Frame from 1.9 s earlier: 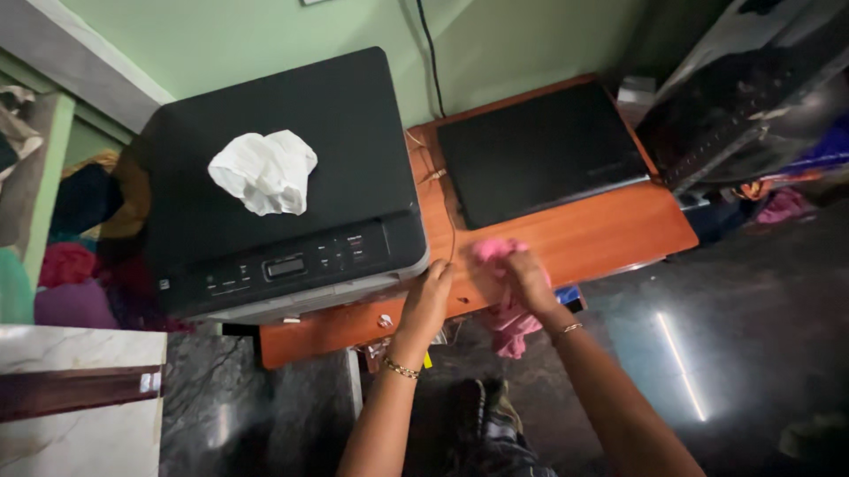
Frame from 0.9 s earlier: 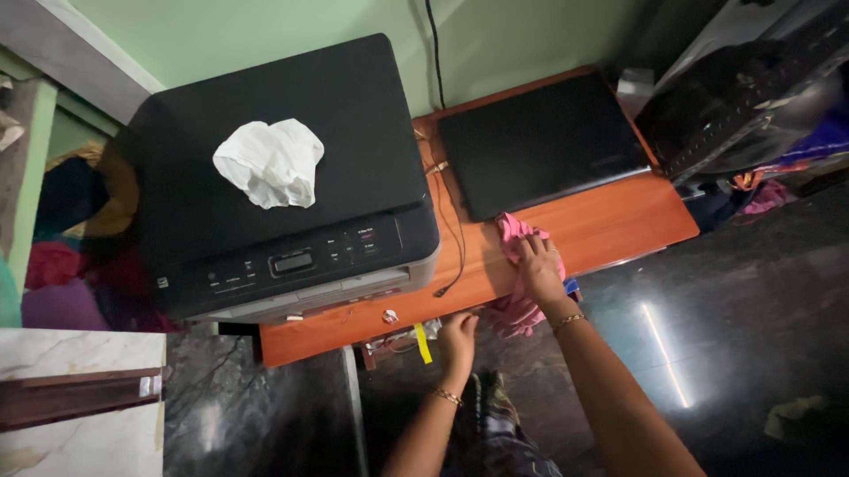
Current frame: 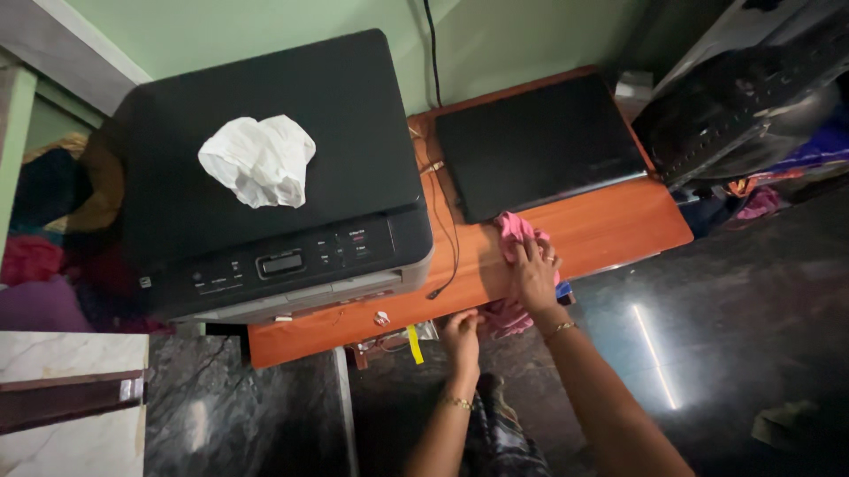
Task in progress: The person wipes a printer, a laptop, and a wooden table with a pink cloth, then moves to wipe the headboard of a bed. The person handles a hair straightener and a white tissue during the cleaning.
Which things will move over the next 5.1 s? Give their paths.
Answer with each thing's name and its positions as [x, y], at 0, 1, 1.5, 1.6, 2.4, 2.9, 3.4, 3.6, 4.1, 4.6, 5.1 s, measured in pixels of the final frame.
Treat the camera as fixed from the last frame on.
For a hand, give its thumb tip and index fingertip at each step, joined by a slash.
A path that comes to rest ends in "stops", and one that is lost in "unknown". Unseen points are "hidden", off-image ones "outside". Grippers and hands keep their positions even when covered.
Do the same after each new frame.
pink cloth: [515, 265] [459, 258] [467, 261] [478, 265] [628, 247] [726, 217] [538, 202] [509, 186] [530, 190] [589, 215] [629, 219]
black laptop: [537, 146] [537, 146] [537, 146] [537, 146] [539, 147] [537, 148] [542, 141] [541, 142] [551, 144] [521, 151] [536, 137]
thin black cable: [452, 241] [424, 173] [415, 184] [415, 185] [417, 243] stops
left hand: [473, 315]/[476, 311] [443, 304]/[445, 275] [433, 301]/[431, 293] [443, 289]/[442, 282] [529, 209]/[530, 208] [509, 210]/[519, 213] [463, 230]/[480, 223] [462, 226]/[482, 228] [477, 229]/[488, 231] [485, 216]/[488, 226] [495, 197]/[481, 208]
right hand: [518, 263]/[517, 241] [424, 238]/[421, 214] [438, 258]/[428, 231] [453, 267]/[438, 243] [652, 221]/[651, 202] [694, 181]/[693, 162] [483, 208]/[473, 179] [466, 188]/[448, 164] [492, 122]/[484, 104] [605, 129]/[617, 108] [632, 201]/[641, 177]

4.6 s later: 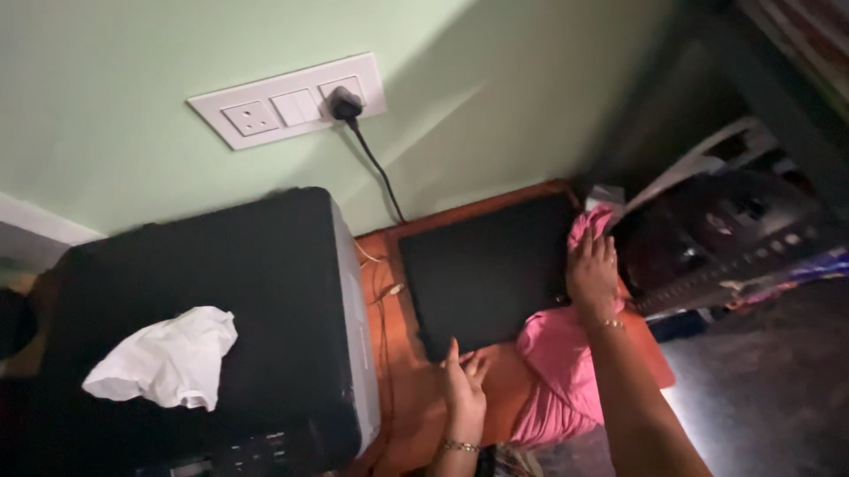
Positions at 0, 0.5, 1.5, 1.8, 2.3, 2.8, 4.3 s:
pink cloth: [564, 344] [606, 358] [478, 403] [475, 371] [514, 354] [553, 360] [494, 335]
black laptop: [488, 276] [501, 270] [498, 217] [498, 203] [497, 209] [502, 193] [518, 176]
left hand: [452, 345]/[457, 351] [459, 331]/[445, 339] [420, 243]/[433, 254] [412, 227]/[427, 238] [403, 225]/[412, 231] [404, 212]/[417, 223] [422, 185]/[434, 200]
right hand: [576, 252]/[588, 231] [608, 336]/[616, 311] [424, 353]/[414, 330] [431, 276]/[434, 249] [490, 238]/[502, 229] [571, 251]/[577, 238] [467, 229]/[467, 209]

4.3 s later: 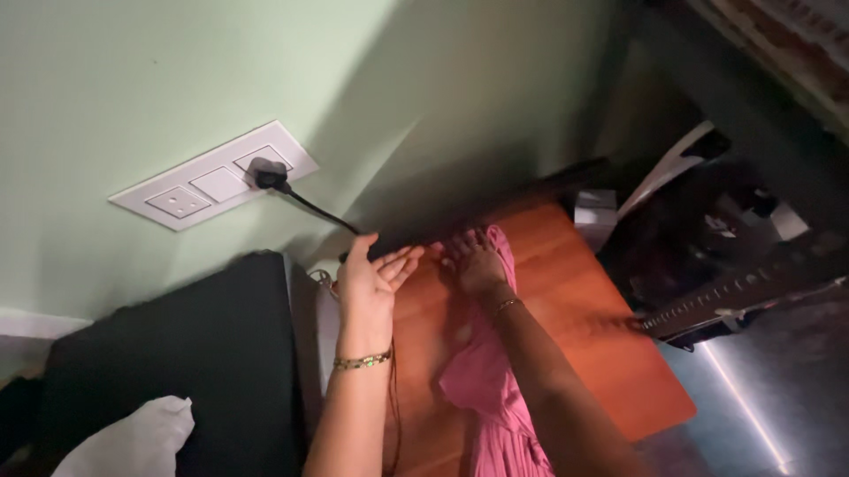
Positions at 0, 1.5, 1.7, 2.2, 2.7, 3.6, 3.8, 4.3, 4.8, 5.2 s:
pink cloth: [488, 371] [508, 349] [507, 351] [528, 344] [528, 342] [553, 402] [560, 418] [590, 434] [641, 405] [640, 457]
black laptop: [471, 212] [461, 241] [456, 238] [454, 231] [459, 227] [465, 250] [472, 280] [483, 317] [469, 330] [466, 328]
left hand: [371, 237]/[390, 247] [358, 303]/[364, 307] [373, 324]/[360, 296] [355, 301]/[353, 288] [357, 301]/[349, 281] [344, 297]/[353, 289] [361, 324]/[367, 316] [392, 368]/[408, 349] [410, 387]/[425, 375] [425, 392]/[436, 379]
right hand: [445, 260]/[444, 238] [504, 230]/[513, 223] [506, 228]/[513, 219] [531, 221]/[535, 198] [524, 227]/[544, 208] [571, 283]/[607, 262] [578, 302]/[617, 281] [589, 357]/[619, 331] [626, 368]/[671, 362] [723, 421]/[712, 426]

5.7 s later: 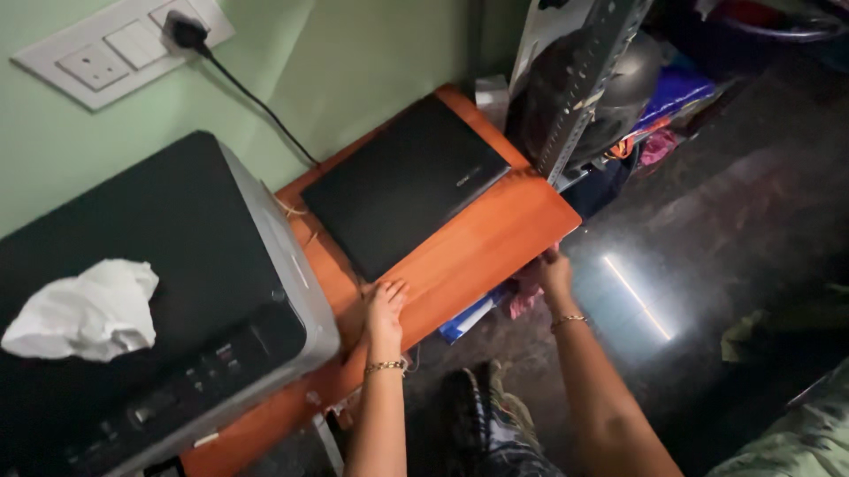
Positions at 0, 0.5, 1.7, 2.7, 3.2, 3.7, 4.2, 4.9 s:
pink cloth: [528, 289] [504, 310] [342, 432] [319, 459] outside [341, 472] [419, 393] [330, 461]
wooden drawer: hidden hidden [323, 415] [333, 417] [342, 414] [339, 414] [333, 420] [324, 416]
left hand: [381, 285]/[392, 281] [380, 356]/[383, 352] [291, 474]/[294, 472] [328, 470]/[321, 442] outside [309, 472]/[297, 460] outside/[284, 472] outside/[259, 462]
right hand: [539, 254]/[542, 247] [470, 305]/[472, 293] [312, 441]/[313, 430] [322, 452]/[317, 444] outside [361, 431]/[350, 421] [394, 387]/[396, 387] [279, 442]/[278, 442]

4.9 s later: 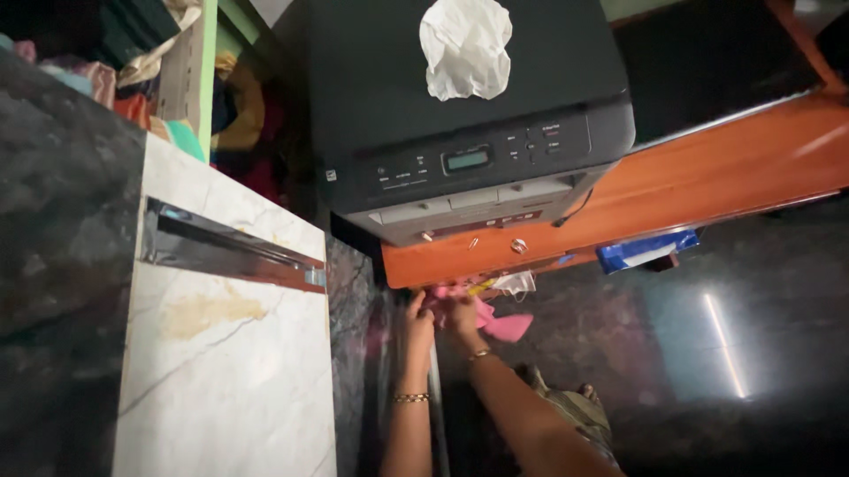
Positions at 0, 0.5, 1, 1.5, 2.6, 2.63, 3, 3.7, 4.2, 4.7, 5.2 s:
pink cloth: [488, 315] [486, 300] [465, 304] [479, 296] [647, 296] [653, 297] [711, 301] [825, 285] outside outside outside
left hand: [428, 310]/[426, 290] [438, 312]/[429, 280] [429, 311]/[423, 283] [441, 323]/[439, 303] [609, 312]/[604, 305] [609, 307]/[605, 303] [695, 311]/[662, 271] outside outside outside outside
right hand: [447, 281]/[445, 281] [550, 259]/[548, 257] [442, 281]/[432, 282] [533, 259]/[529, 260] [698, 259]/[689, 258] [709, 260]/[705, 257] [800, 268]/[810, 260] [798, 329]/[825, 286] outside outside outside

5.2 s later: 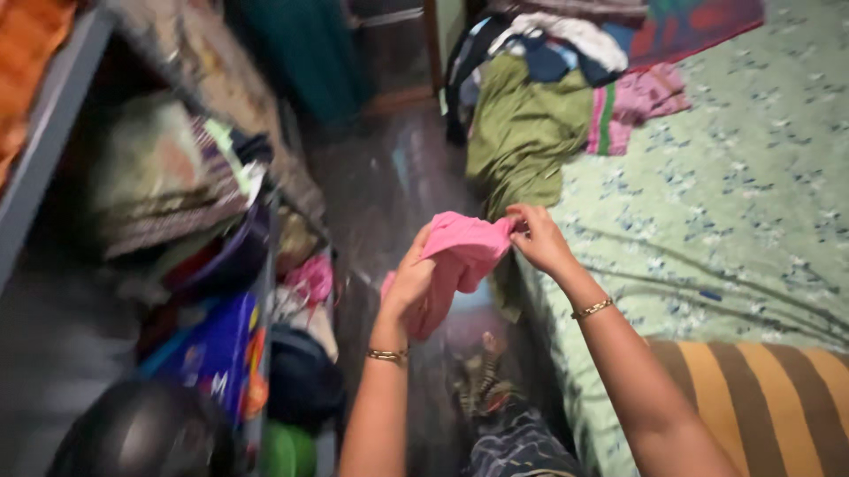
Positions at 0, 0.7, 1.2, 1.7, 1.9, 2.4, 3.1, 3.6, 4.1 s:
pink cloth: [448, 262] [524, 41] outside outside outside outside outside outside outside
left hand: [437, 262]/[446, 220] outside outside outside outside outside outside outside outside
right hand: [514, 233]/[510, 209] [555, 69]/[551, 53] outside outside outside outside outside outside outside

